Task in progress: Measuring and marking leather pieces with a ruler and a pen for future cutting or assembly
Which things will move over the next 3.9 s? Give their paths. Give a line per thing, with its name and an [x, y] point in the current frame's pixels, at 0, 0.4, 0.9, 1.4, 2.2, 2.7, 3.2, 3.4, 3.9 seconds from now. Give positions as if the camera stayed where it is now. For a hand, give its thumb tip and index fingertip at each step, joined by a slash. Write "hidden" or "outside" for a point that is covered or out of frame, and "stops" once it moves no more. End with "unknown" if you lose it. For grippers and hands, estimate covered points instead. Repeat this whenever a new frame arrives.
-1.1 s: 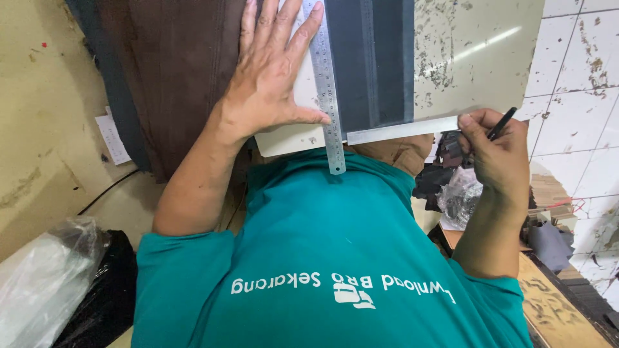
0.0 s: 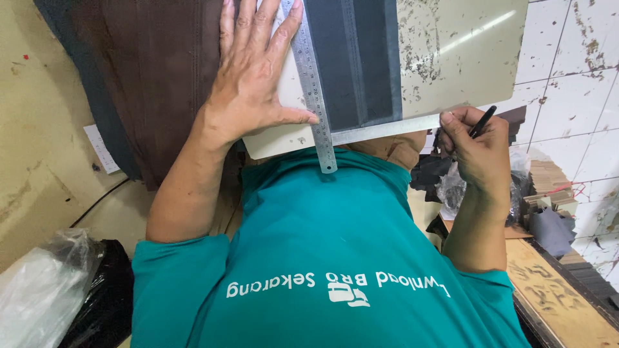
short steel ruler: [389, 129] [389, 128] [388, 129] [399, 120] [429, 59] stops
black pen: [479, 127] [478, 126] [477, 126] [495, 125] [549, 43] outside outside outside [365, 156]
left hand: [327, 126]/[297, 9] [328, 125]/[296, 9] [326, 126]/[296, 8] [325, 126]/[298, 2] [325, 121]/outside [323, 116]/outside [322, 116]/outside [323, 116]/outside [325, 118]/outside
right hand: [445, 113]/[440, 124] [443, 113]/[439, 125] [442, 113]/[440, 125] [459, 109]/[458, 125] [540, 18]/[511, 13] outside outside outside [353, 155]/[352, 148]

